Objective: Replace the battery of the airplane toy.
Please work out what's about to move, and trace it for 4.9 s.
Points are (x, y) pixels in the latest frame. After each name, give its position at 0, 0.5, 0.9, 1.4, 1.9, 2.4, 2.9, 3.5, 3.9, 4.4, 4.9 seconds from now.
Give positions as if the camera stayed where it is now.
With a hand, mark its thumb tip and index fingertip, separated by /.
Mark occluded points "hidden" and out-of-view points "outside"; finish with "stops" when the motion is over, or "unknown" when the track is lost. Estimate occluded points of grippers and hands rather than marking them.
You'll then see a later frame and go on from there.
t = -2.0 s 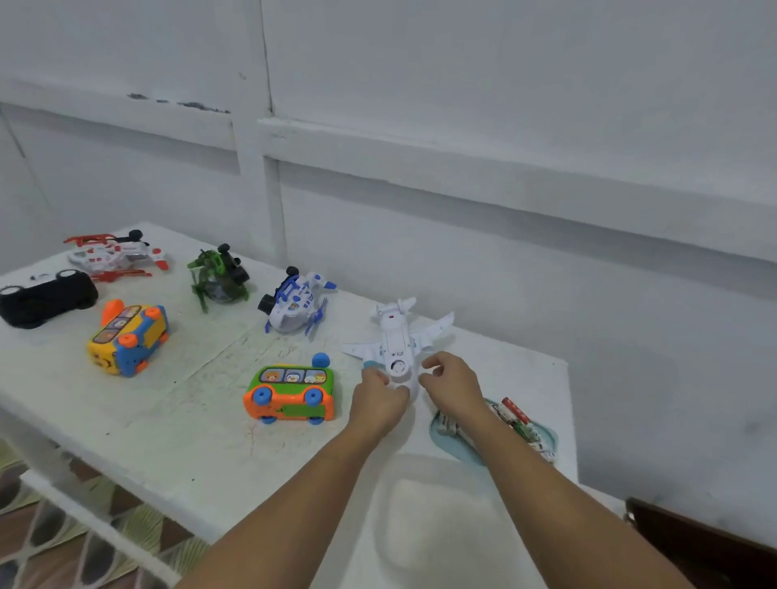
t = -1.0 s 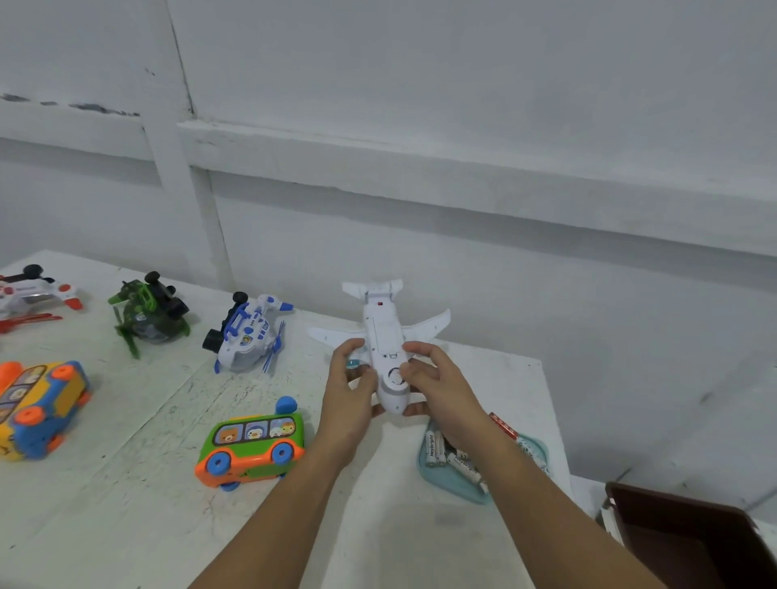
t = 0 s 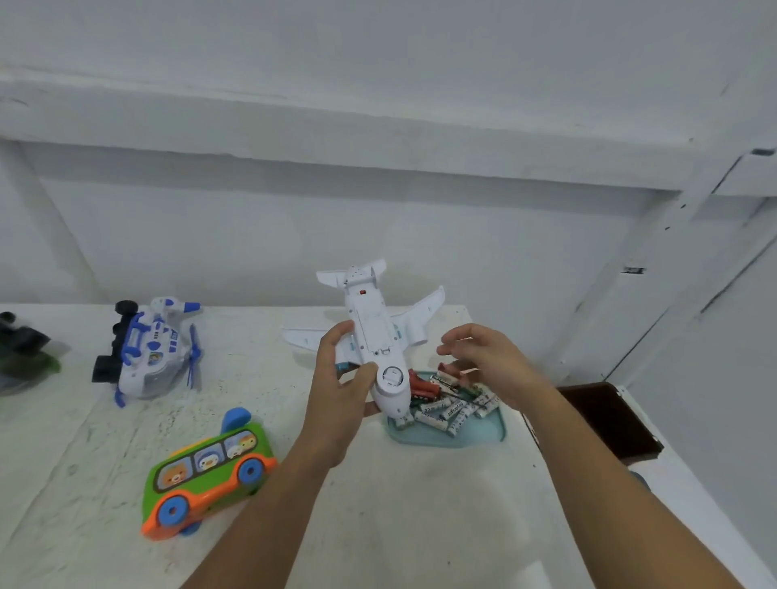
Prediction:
white toy airplane: (376, 336) (361, 338) (357, 340) (350, 342) (349, 344) (343, 337) (334, 330) (336, 332) (340, 336) stops
red-handled screwdriver: (422, 386) (411, 378) (453, 307) (403, 302) (382, 315) (369, 314) (360, 312) (366, 304) (370, 305) (422, 319) (420, 333)
white battery cover: (375, 329) (361, 334) (358, 334) (351, 335) (350, 337) (344, 329) (336, 323) (337, 325) (342, 329) stops
left hand: (371, 363)/(357, 323) (358, 371)/(342, 324) (352, 370)/(341, 324) (348, 368)/(347, 330) (350, 367)/(346, 330) (346, 365)/(339, 327) (366, 370)/(331, 317) (375, 372)/(337, 317) (381, 375)/(340, 319) (369, 367)/(339, 317) (381, 372)/(343, 323)
right hand: (450, 352)/(445, 346) (418, 377)/(419, 375) (453, 296)/(457, 281) (420, 284)/(434, 246) (387, 300)/(402, 267) (375, 296)/(375, 270) (368, 296)/(363, 267) (391, 287)/(370, 248) (390, 292)/(374, 248) (400, 327)/(451, 272) (398, 336)/(445, 298)

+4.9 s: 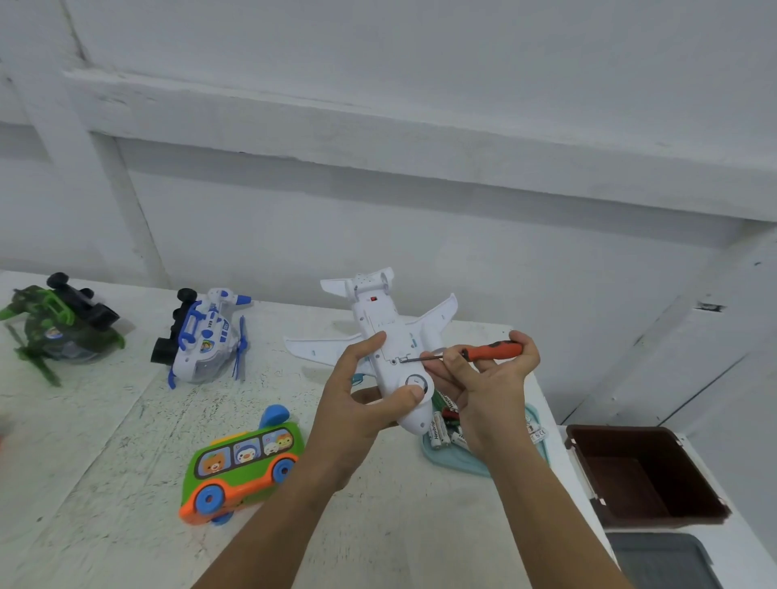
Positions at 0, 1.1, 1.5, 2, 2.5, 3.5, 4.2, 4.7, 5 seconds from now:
white toy airplane: (388, 345) (394, 344) (391, 349) (361, 352) (349, 353) (449, 454) (485, 494) (496, 498) (510, 507)
red-handled screwdriver: (470, 353) (466, 355) (468, 322) (443, 339) (421, 422) (551, 382) (577, 421) (610, 455) (635, 500)
blue and red battery: hidden hidden hidden (358, 354) (324, 363) outside outside outside outside
green battery: hidden hidden hidden (367, 349) (353, 347) (459, 452) (500, 498) (507, 491) (524, 517)
left hand: (425, 389)/(389, 334) (429, 388)/(398, 350) (423, 396)/(398, 352) (396, 395)/(365, 346) (384, 406)/(350, 346) (486, 541)/(434, 419) outside/(465, 467) outside/(492, 474) outside/(511, 485)
right hand: (445, 353)/(498, 319) (447, 349)/(489, 324) (440, 325)/(454, 279) (416, 354)/(421, 309) (406, 426)/(410, 388) (527, 386)/(601, 335) (540, 423)/(616, 374) (582, 455)/(649, 408) (616, 500)/(681, 455)

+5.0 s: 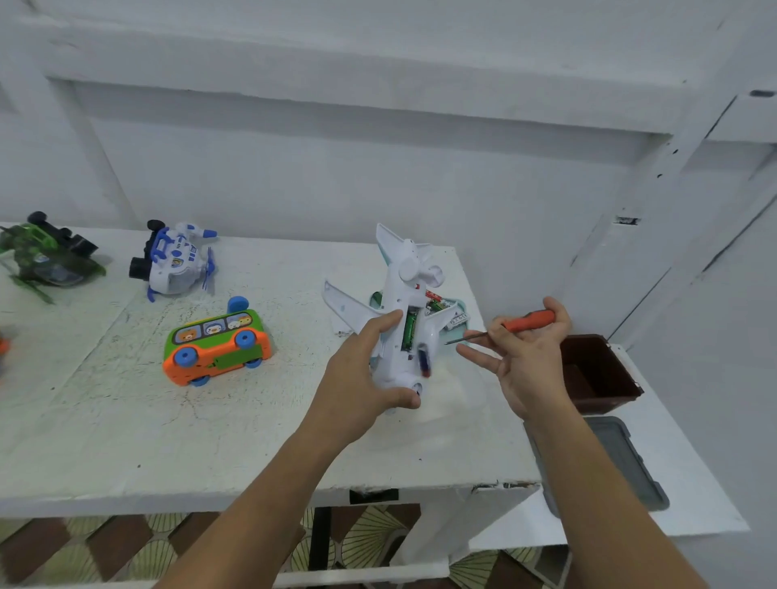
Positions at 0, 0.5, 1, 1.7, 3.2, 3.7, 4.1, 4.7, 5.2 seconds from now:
red-handled screwdriver: (504, 327) (475, 328) (464, 325) (489, 338) (438, 279) (453, 258) (471, 281) (438, 291) (447, 294)
blue and red battery: (424, 359) (444, 372) stops
green battery: (409, 328) (399, 322) (397, 318) (414, 321) (430, 403) stops
green battery: hidden (393, 323) (390, 318) hidden (398, 324) (402, 329) (408, 339) (406, 345) (417, 375)
left hand: (425, 396)/(403, 311) (435, 381)/(392, 305) (429, 374)/(385, 304) (441, 378)/(400, 304) (428, 380)/(390, 309) (429, 381)/(393, 309) (430, 377)/(392, 303) (423, 388)/(391, 309) (419, 378)/(386, 303)
right hand: (490, 327)/(536, 291) (452, 336)/(507, 293) (445, 330)/(498, 295) (469, 334)/(524, 310) (429, 281)/(458, 234) (438, 267)/(472, 194) (455, 292)/(478, 217) (418, 296)/(452, 239) (430, 298)/(466, 242)

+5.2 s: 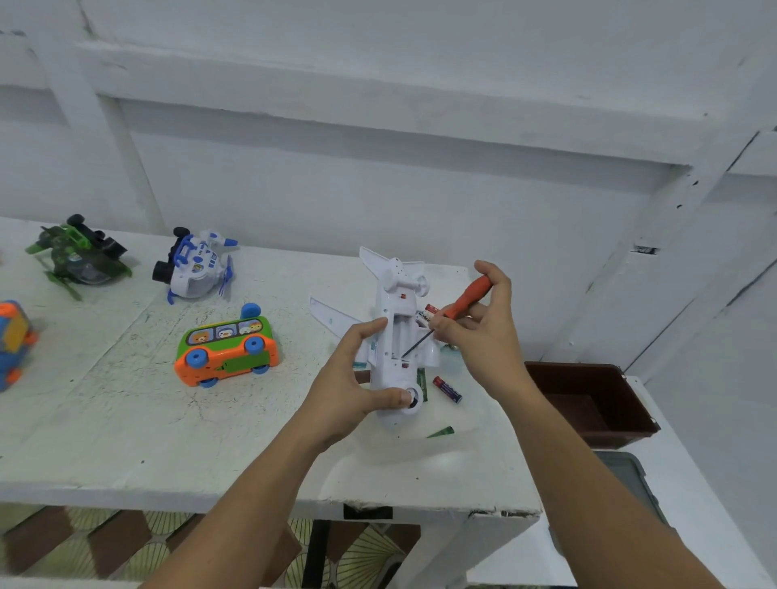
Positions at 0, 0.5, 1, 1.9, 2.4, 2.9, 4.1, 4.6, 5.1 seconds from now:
white toy airplane: (398, 336) (362, 314) (334, 261) (337, 250) (333, 250) (334, 253) (340, 249) (345, 250) (348, 256)
red-handled screwdriver: (452, 312) (486, 305) (450, 276) (435, 288) (423, 281) stops
green battery: hidden hidden (446, 325) (446, 325) (446, 325) hidden (347, 251) (347, 253) (351, 260)
left hand: (419, 394)/(390, 318) (381, 353)/(349, 299) (350, 295)/(323, 251) (346, 283)/(328, 241) (342, 284)/(325, 241) (344, 290)/(328, 243) (335, 281)/(334, 239) (339, 281)/(337, 238) (343, 288)/(339, 244)
right hand: (434, 316)/(472, 263) (490, 297)/(506, 280) (462, 287)/(480, 280) (452, 304)/(459, 296) (446, 313)/(448, 310) (431, 311)/(437, 312) (348, 246)/(349, 244) (349, 255)/(351, 256) (358, 260)/(355, 266)

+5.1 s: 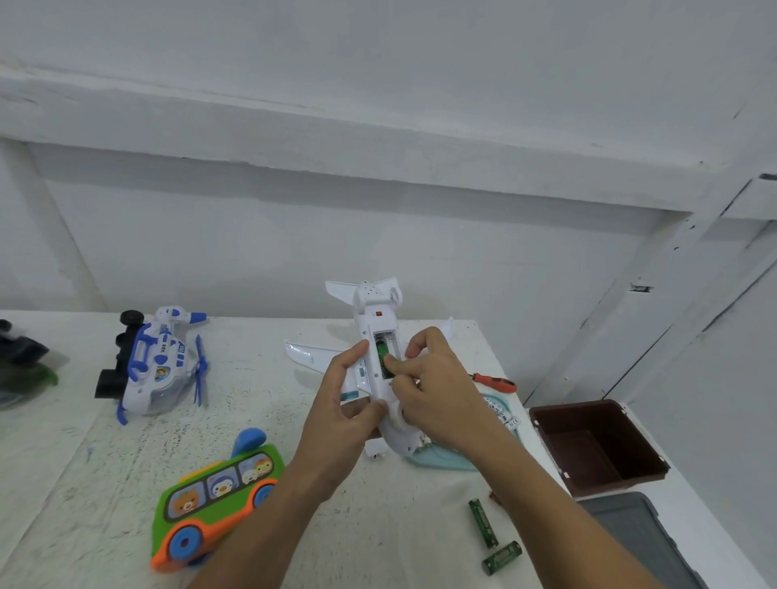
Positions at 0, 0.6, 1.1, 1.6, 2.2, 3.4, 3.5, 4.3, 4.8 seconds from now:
white toy airplane: (385, 358) (406, 364) (408, 351) (368, 361) (380, 365) (394, 371) (393, 369) (370, 364) (369, 363)
green battery: (384, 357) (401, 361) (402, 348) (362, 357) (374, 362) hidden hidden hidden hidden
red battery: hidden hidden hidden (436, 414) (458, 354) (388, 365) (389, 363) (364, 360) (363, 359)
left hand: (382, 401)/(372, 343) (405, 404)/(396, 349) (409, 392)/(396, 337) (370, 401)/(353, 349) (380, 410)/(365, 356) (394, 412)/(387, 352) (395, 411)/(385, 351) (374, 403)/(358, 351) (373, 403)/(355, 351)
right hand: (398, 362)/(388, 364) (426, 371)/(401, 364) (428, 361)/(406, 347) (446, 403)/(429, 399) (466, 349)/(453, 350) (395, 359)/(386, 359) (396, 356)/(383, 360) (420, 399)/(411, 390) (416, 394)/(411, 391)

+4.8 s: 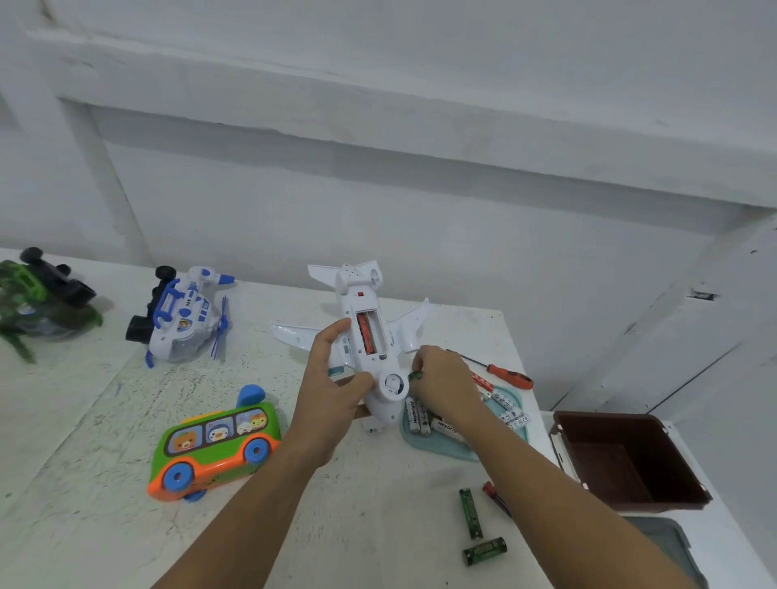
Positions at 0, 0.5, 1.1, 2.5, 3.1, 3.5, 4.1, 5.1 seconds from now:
white toy airplane: (369, 336) (376, 340) (371, 339) (382, 335) (336, 326) (297, 321) (343, 326) (384, 332)
white battery cover: (371, 425) (371, 425) (371, 425) (371, 425) (371, 425) (359, 416) (385, 309) (391, 327)
red battery: (367, 333) (371, 337) (368, 336) (380, 331) (331, 323) (293, 319) (338, 322) hidden
green battery: (415, 375) (416, 324) (377, 333) (388, 326) (339, 320) (301, 316) (346, 321) hidden
left hand: (370, 377)/(357, 323) (375, 379)/(362, 323) (372, 380)/(361, 320) (386, 374)/(371, 317) (345, 360)/(320, 308) (308, 360)/(280, 307) (348, 367)/(328, 311) (390, 370)/(375, 314)
right hand: (421, 376)/(417, 372) (415, 330)/(415, 314) (381, 344)/(389, 335) (395, 337)/(390, 327) (407, 330)/(393, 324) (359, 417)/(374, 399) (389, 318)/(387, 293) (403, 324)/(384, 306)

